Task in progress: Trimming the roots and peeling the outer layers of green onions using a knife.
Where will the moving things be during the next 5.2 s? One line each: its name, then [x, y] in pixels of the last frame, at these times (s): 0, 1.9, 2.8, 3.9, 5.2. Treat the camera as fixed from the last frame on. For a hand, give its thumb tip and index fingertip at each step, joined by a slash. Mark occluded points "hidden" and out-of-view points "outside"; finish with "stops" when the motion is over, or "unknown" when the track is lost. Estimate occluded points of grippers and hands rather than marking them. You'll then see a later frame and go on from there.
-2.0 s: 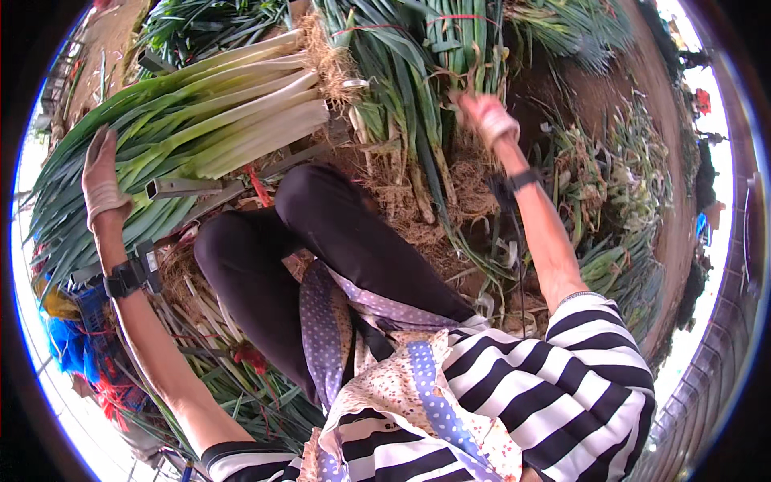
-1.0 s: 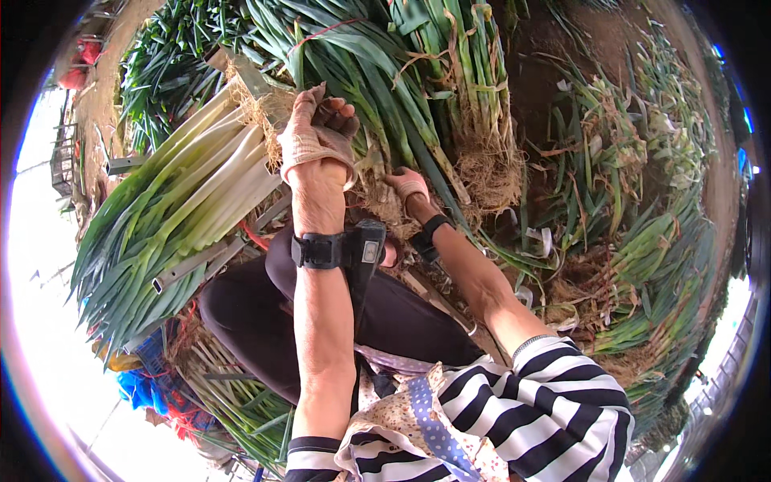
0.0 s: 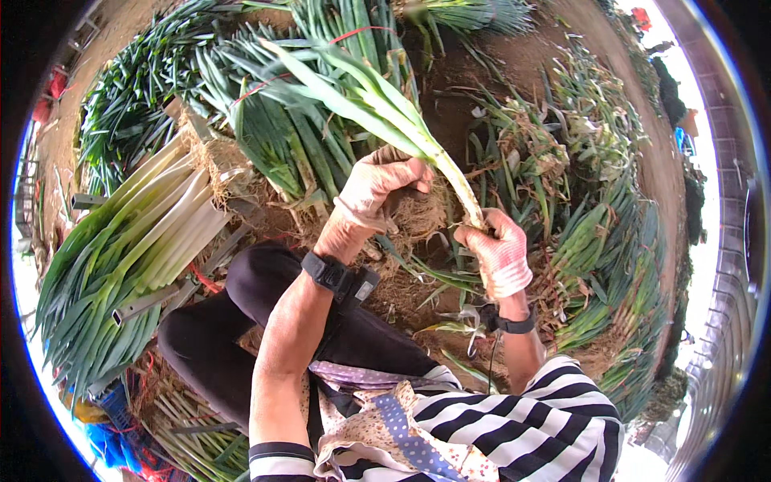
slender green onion with curved stalk: [422, 145] [342, 133] [341, 148] [341, 182] [310, 126]
left hand: [418, 165]/[423, 161] [328, 111]/[344, 116] [307, 120]/[338, 126] [292, 120]/[361, 146] [311, 106]/[293, 105]
right hand: [465, 232]/[465, 224] [380, 148]/[397, 124] [375, 151]/[375, 149] [402, 224]/[403, 225] [396, 232]/[409, 231]

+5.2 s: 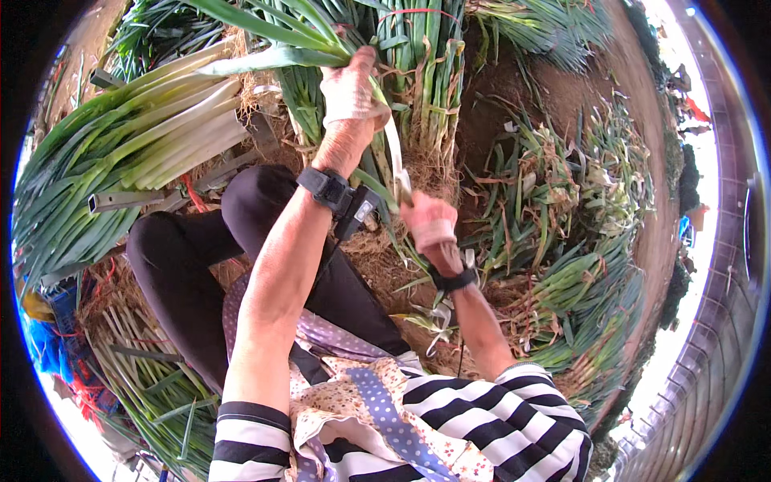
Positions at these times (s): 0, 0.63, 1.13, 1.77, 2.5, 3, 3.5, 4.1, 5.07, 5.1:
slender green onion with curved stalk: [364, 72] [358, 79] [325, 84] hidden [170, 464] hidden hidden hidden hidden hidden
left hand: [377, 50]/[358, 45] [344, 34]/[346, 47] [299, 41]/[318, 20] unknown
right hand: [405, 205]/[417, 210] [461, 317]/[470, 313] [407, 231]/[418, 224] [427, 264]/[432, 253] [424, 215]/[429, 211] [429, 274]/[428, 270] [426, 325]/[426, 322] [414, 306]/[411, 302] [425, 308]/[425, 307] [426, 308]/[426, 307]

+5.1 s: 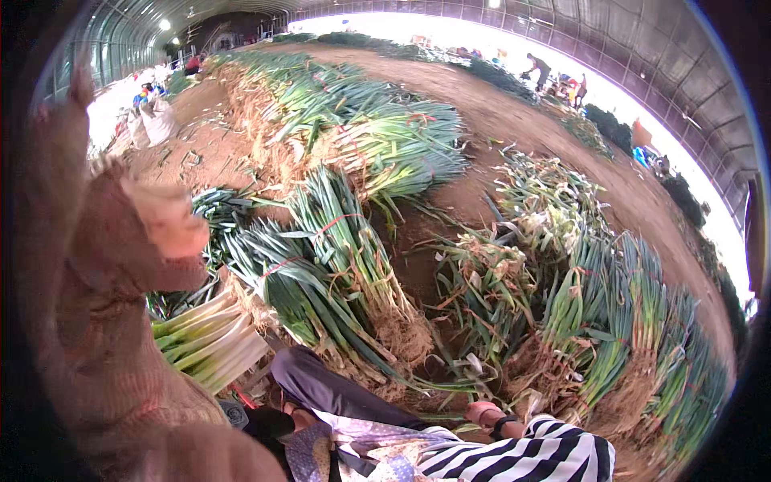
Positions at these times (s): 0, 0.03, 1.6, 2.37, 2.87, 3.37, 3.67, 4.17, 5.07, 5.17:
thick green onion with broad leaves: hidden hidden hidden hidden [312, 321] [312, 302] [371, 308] [382, 286] [352, 291] [343, 301]
left hand: [191, 411]/[105, 171] [171, 402]/[100, 165] unknown
right hand: [470, 418]/[471, 418] [471, 417]/[471, 418] [466, 413]/[469, 410] [379, 369]/[383, 365] [337, 368]/[348, 360] [353, 347]/[356, 352] [476, 372]/[485, 360] [454, 363]/[460, 341] [428, 346]/[434, 328] [422, 350]/[426, 333]

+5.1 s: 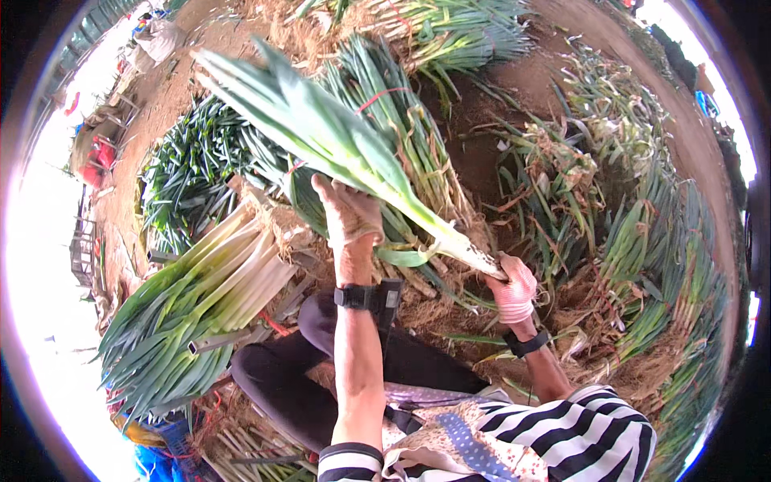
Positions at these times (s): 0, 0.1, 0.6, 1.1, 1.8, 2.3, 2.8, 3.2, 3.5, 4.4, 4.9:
thick green onion with broad leaves: [398, 195] [386, 215] [377, 214] [327, 226] [370, 204] [356, 217] [300, 236] [300, 249] [300, 249] [347, 228] [314, 213]
left hand: [314, 177]/[345, 155] [313, 183]/[338, 166] [332, 189]/[353, 172] [267, 220]/[308, 188] [342, 179]/[345, 168] [299, 186]/[328, 177] [228, 219]/[268, 203] [240, 257]/[261, 213] [243, 258]/[264, 216] [301, 189]/[327, 182] [251, 190]/[276, 177]
right hand: [489, 276]/[500, 256] [481, 279]/[489, 259] [401, 212]/[403, 206] [565, 330]/[575, 325] [402, 231]/[391, 192] [499, 334]/[495, 322] [563, 382]/[566, 374] [504, 267]/[497, 246] [475, 282]/[461, 295] [509, 349]/[508, 342] [549, 328]/[551, 305]

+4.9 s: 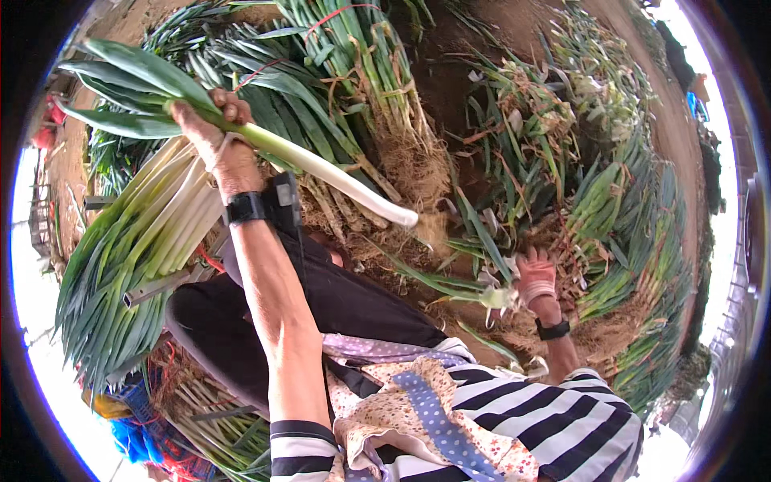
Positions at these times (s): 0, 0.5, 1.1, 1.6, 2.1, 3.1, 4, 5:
thick green onion with broad leaves: [241, 128] [245, 136] [230, 138] [143, 178] [105, 308] [142, 283] [129, 281] [154, 255]
left hand: [169, 107]/[199, 89] [194, 114]/[219, 115] [195, 113]/[219, 119] [91, 183]/[110, 176] [91, 312]/[91, 311] [109, 358]/[126, 376] [105, 348]/[102, 363] [102, 378]/[97, 381]
right hand: [510, 274]/[513, 249] [398, 215]/[407, 180] [450, 196]/[455, 161] [339, 181]/[331, 153] [196, 188]/[183, 185] [232, 162]/[236, 154] [232, 167]/[232, 153] [231, 158]/[232, 152]

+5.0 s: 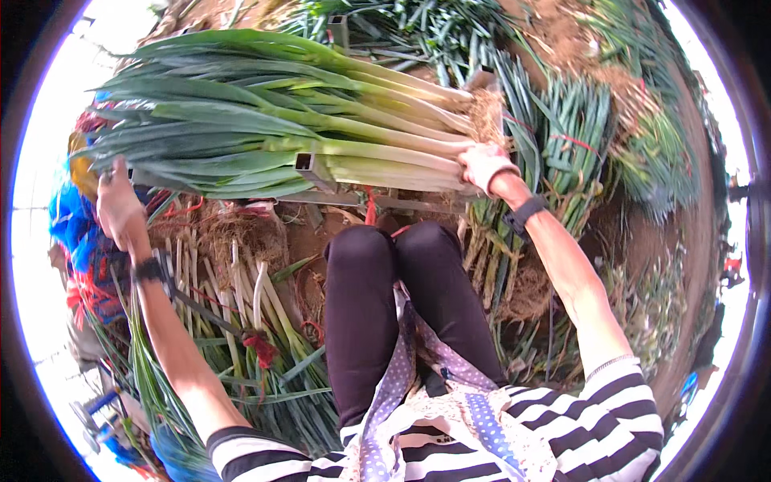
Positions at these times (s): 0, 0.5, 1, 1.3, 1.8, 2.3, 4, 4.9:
thick green onion with broad leaves: [307, 142] [296, 129] [293, 129] [305, 127] [313, 140] [318, 137] hidden hidden
green onion with soiled stalk: hidden hidden hidden hidden hidden hidden [534, 248] [591, 223]
left hand: [118, 168]/[108, 162] [298, 146]/[296, 137] [302, 147]/[290, 149] [301, 144]/[299, 111] [302, 145]/[299, 128] [297, 140]/[294, 128] [527, 220]/[518, 235] [530, 305]/[530, 304]
right hand: [466, 171]/[468, 167] [446, 180]/[443, 162] [443, 172]/[444, 149] [442, 171]/[444, 156] [446, 171]/[440, 162] [442, 156]/[437, 154] [526, 330]/[528, 326] [554, 329]/[570, 327]

